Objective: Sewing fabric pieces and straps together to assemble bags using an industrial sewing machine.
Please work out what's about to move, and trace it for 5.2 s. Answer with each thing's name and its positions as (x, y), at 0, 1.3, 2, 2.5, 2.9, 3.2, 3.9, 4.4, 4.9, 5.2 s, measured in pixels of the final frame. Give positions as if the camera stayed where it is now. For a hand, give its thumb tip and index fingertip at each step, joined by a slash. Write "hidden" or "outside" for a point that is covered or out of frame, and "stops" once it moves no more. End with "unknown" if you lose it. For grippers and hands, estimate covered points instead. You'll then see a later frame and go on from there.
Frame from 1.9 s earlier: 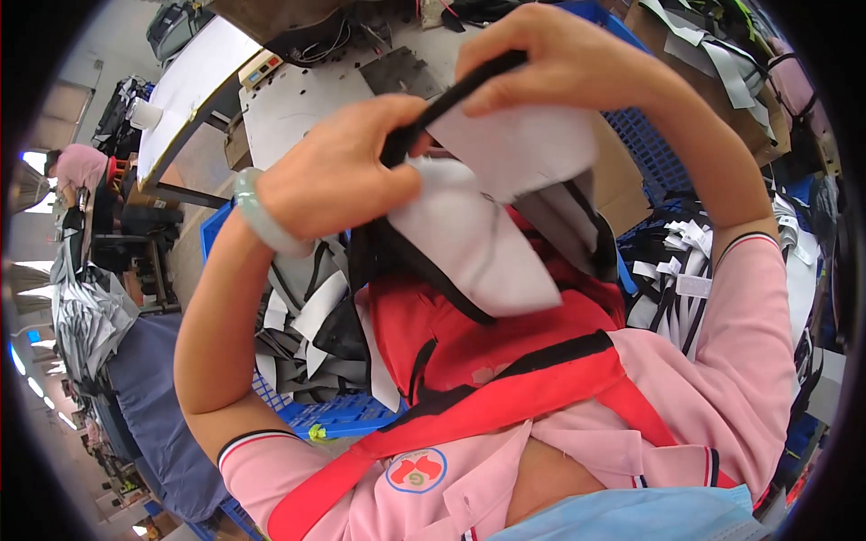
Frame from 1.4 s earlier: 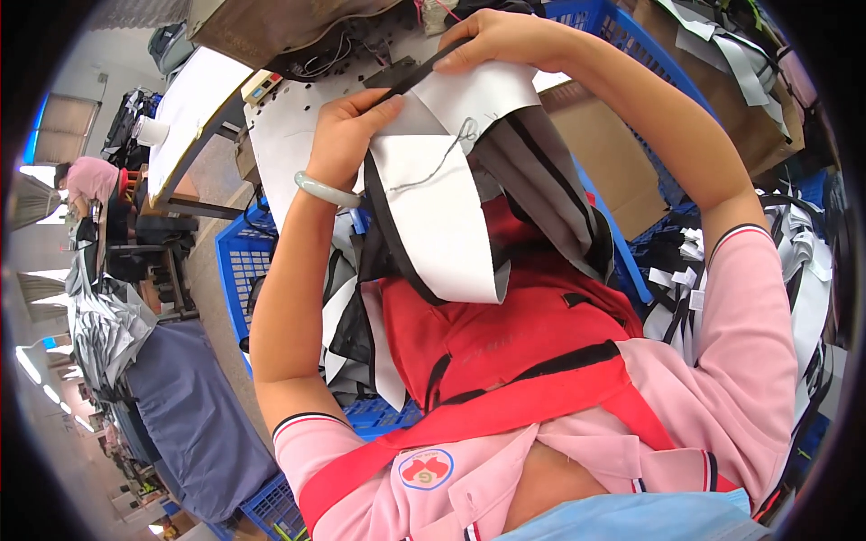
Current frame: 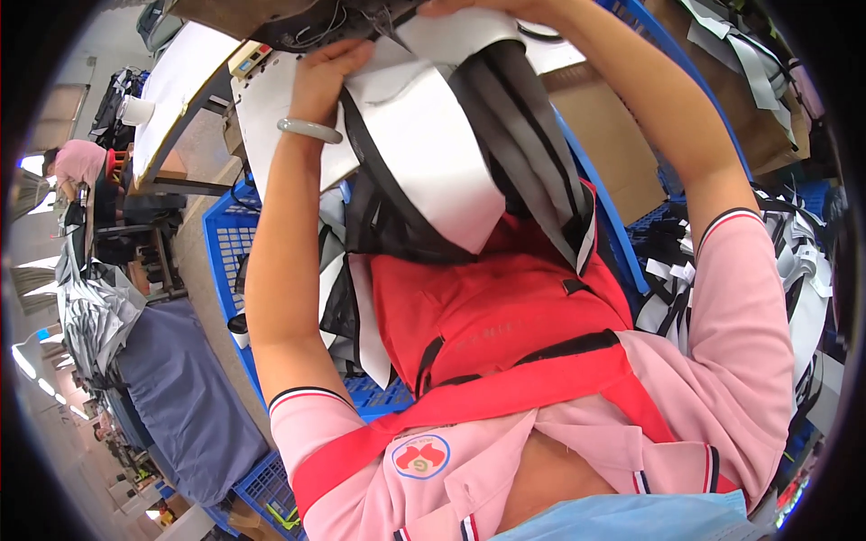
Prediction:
grey and white fabric panel with black trim: (525, 135) (592, 225) (557, 279) (587, 261) (580, 244) (567, 189) (557, 148) (551, 139) (554, 137) (647, 216)
grey and white fabric panel with black mesh: (413, 169) (423, 189) (448, 158) (459, 128) (476, 154) (488, 215) (473, 183) (471, 176) (468, 167) (512, 161)
grey and white fabric panel with black trim: hidden (311, 274) (361, 316) (408, 316) (400, 276) (364, 224) (359, 183) (362, 181) (354, 178) (383, 278)
left hand: (369, 48)/(370, 43) (350, 300)/(351, 286) (428, 230)/(424, 223) (492, 240)/(492, 221) (472, 200)/(471, 193) (418, 106)/(427, 104) (392, 55)/(397, 51) (382, 45)/(385, 41) (356, 41)/(358, 36) (410, 198)/(410, 190)
right hand: (429, 10)/(425, 10) (546, 243)/(498, 227) (543, 253)/(537, 232) (596, 231)/(589, 210) (557, 217)/(562, 192) (498, 131)/(506, 113) (459, 62)/(470, 55) (448, 47)/(450, 51) (457, 41)/(461, 41) (624, 178)/(611, 164)

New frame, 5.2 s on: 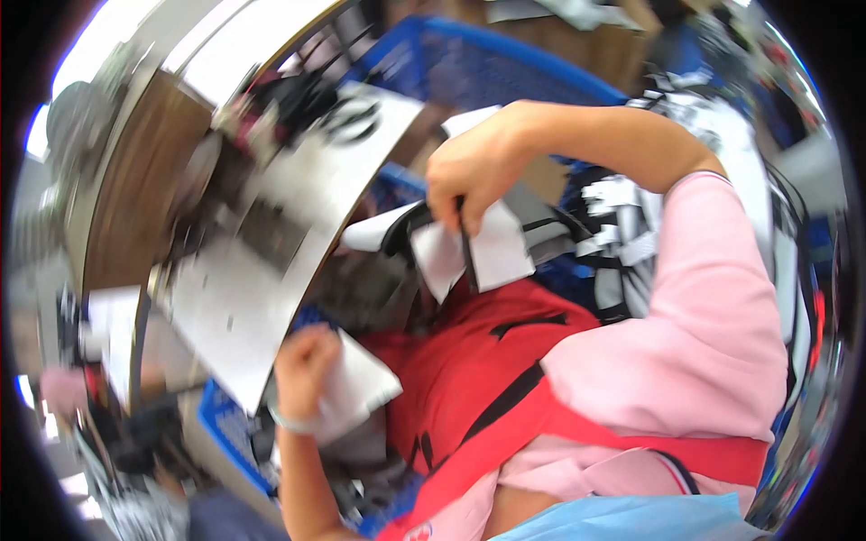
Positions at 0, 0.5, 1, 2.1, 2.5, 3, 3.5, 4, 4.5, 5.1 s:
grey and white fabric panel with black trim: (521, 237) (511, 47) hidden hidden hidden hidden hidden hidden hidden hidden
grey and white fabric panel with black mesh: (413, 241) (466, 158) (530, 99) (469, 183) (480, 177) (460, 81) outside outside outside hidden
grey and white fabric panel with black trim: (349, 413) (407, 390) (407, 355) (371, 373) (372, 377) (357, 382) (356, 374) (360, 365) (374, 358) (385, 373)
left hand: (332, 342)/(331, 334) (420, 332)/(417, 327) (418, 311)/(414, 310) (423, 331)/(418, 332) (430, 332)/(427, 331) (423, 326)/(418, 328) (424, 314)/(419, 318) (426, 312)/(420, 316) (417, 291)/(414, 290) (356, 398)/(356, 391)
right hand: (480, 222)/(464, 217) outside unknown

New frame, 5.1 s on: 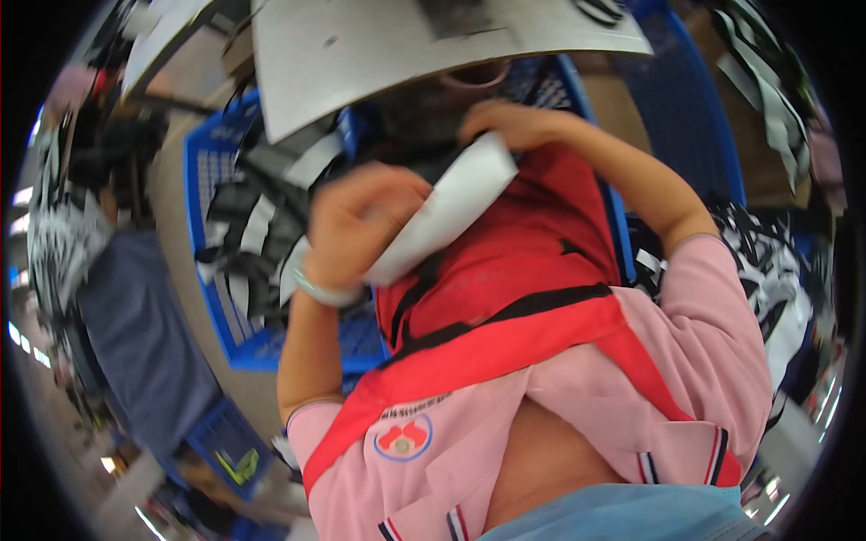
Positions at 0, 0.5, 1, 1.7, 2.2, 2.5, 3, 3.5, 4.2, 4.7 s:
grey and white fabric panel with black trim: (433, 210) (409, 200) (488, 164) (545, 207) (531, 87) (524, 76) (521, 73) (517, 104) (478, 144) (570, 140)
grey and white fabric panel with black mesh: hidden (260, 195) (289, 184) (402, 227) (401, 128) (403, 108) (401, 108) (400, 191) (443, 195) (435, 156)
grey and white fabric panel with black trim: hidden hidden hidden hidden hidden hidden hidden (281, 189) (305, 179) (342, 265)
left hand: (405, 209)/(410, 202) (299, 167)/(295, 153) (369, 187)/(383, 178) (460, 171)/(484, 150) (440, 12)/(440, 10) outside outside (545, 158)/(556, 143) (341, 187)/(334, 173) (378, 209)/(372, 204)
right hand: (483, 154)/(459, 146) (511, 157)/(495, 153) (557, 124)/(542, 112) (543, 199)/(524, 176) (496, 12)/(493, 13) outside outside (532, 152)/(508, 134) (592, 92)/(585, 88) (587, 161)/(579, 145)

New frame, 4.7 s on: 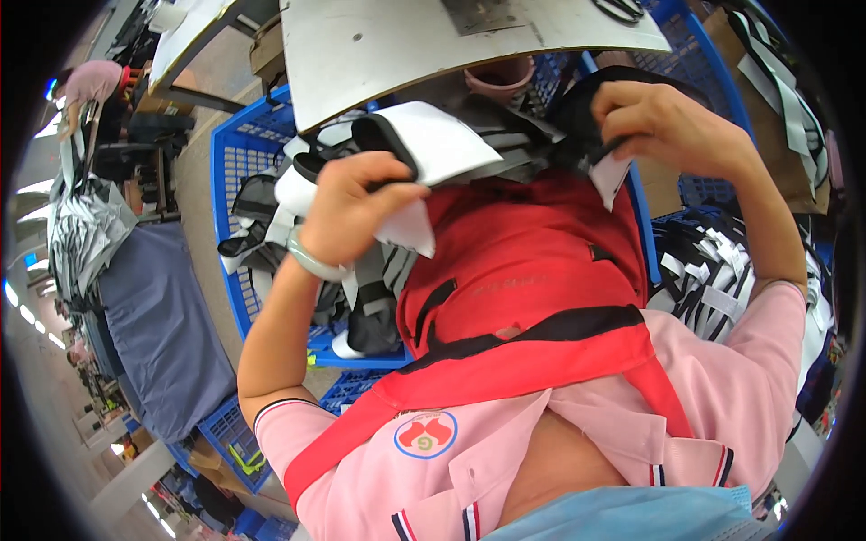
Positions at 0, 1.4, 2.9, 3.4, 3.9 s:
grey and white fabric panel with black trim: (609, 135) (581, 72) hidden hidden hidden
grey and white fabric panel with black mesh: (474, 142) (510, 93) hidden hidden hidden
grey and white fabric panel with black trim: (372, 243) (419, 95) (467, 184) (484, 174) (493, 175)
left hand: (413, 190)/(407, 185) outside (541, 183)/(539, 177) (558, 197)/(557, 192) (442, 156)/(444, 146)
right hand: (625, 158)/(618, 141) outside unknown

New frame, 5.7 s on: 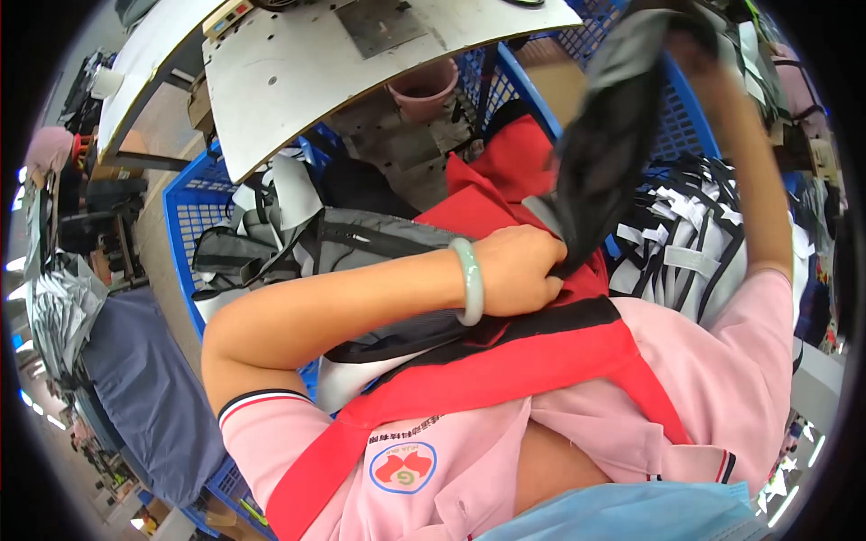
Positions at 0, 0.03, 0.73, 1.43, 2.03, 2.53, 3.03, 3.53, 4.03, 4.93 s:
grey and white fabric panel with black trim: (609, 142) (614, 150) (520, 132) (518, 143) (525, 143) (516, 149) (517, 145) (524, 164) (552, 94) (530, 55)
grey and white fabric panel with mesh and strap: (379, 277) (387, 269) (335, 206) (328, 224) (333, 213) (345, 197) (321, 149) (327, 216) (353, 141) (369, 98)
left hand: (548, 310)/(532, 291) (563, 298)/(546, 281) (421, 92)/(428, 88) (406, 90)/(412, 86) (428, 77)/(433, 75) (436, 90)/(447, 88) (428, 105)/(451, 92) (431, 134)/(427, 126) outside outside
right hand: (769, 99)/(755, 92) (670, 50)/(659, 49) (469, 257)/(452, 220) (407, 300)/(392, 278) (365, 208)/(357, 199) (390, 240)/(394, 217) (366, 219)/(356, 208) (457, 163)/(436, 113) (481, 4)/outside outside

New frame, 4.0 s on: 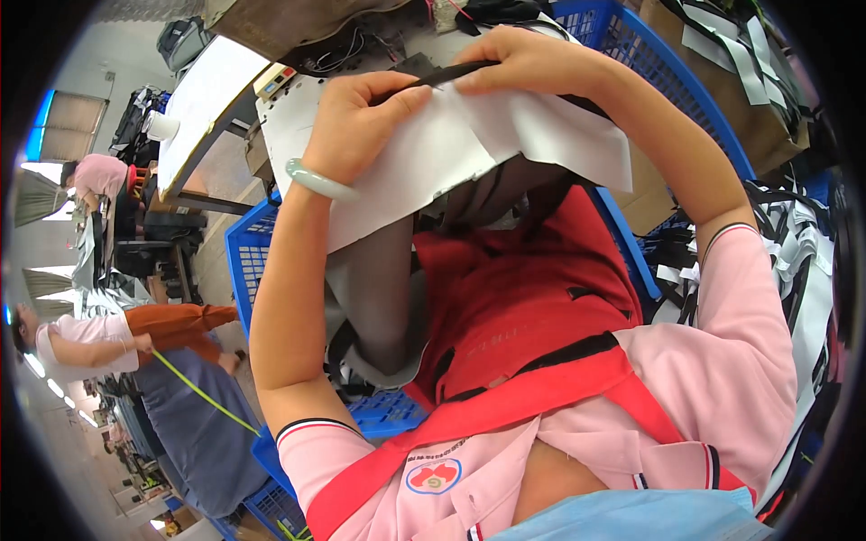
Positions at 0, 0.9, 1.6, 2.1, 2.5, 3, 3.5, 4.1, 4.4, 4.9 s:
grey and white fabric panel with black trim: (534, 156) (508, 124) (496, 123) (585, 161) (621, 228) (634, 149) (619, 235) (566, 132) (546, 117) (542, 117)
grey and white fabric panel with mesh and strap: (386, 230) (383, 192) (379, 190) (423, 244) (459, 262) (472, 172) (533, 206) (478, 149) (460, 136) (462, 140)
grey and white fabric panel with black mesh: hidden hidden hidden hidden hidden (338, 233) (460, 320) (418, 219) (403, 206) (401, 201)
left hand: (428, 96)/(428, 94) (400, 79)/(398, 79) (387, 70)/(388, 68) (426, 132)/(418, 145) (383, 211)/(389, 198) (369, 244)/(372, 243) (539, 237)/(532, 223) (415, 96)/(417, 91) (398, 86)/(396, 82) (393, 81)/(390, 75)
right hand: (463, 94)/(457, 88) (427, 72)/(421, 73) (425, 58)/(417, 54) (529, 108)/(498, 70) (567, 195)/(537, 185) (596, 113)/(593, 95) (587, 217)/(574, 194) (485, 98)/(486, 82) (457, 78)/(459, 72) (448, 70)/(451, 66)

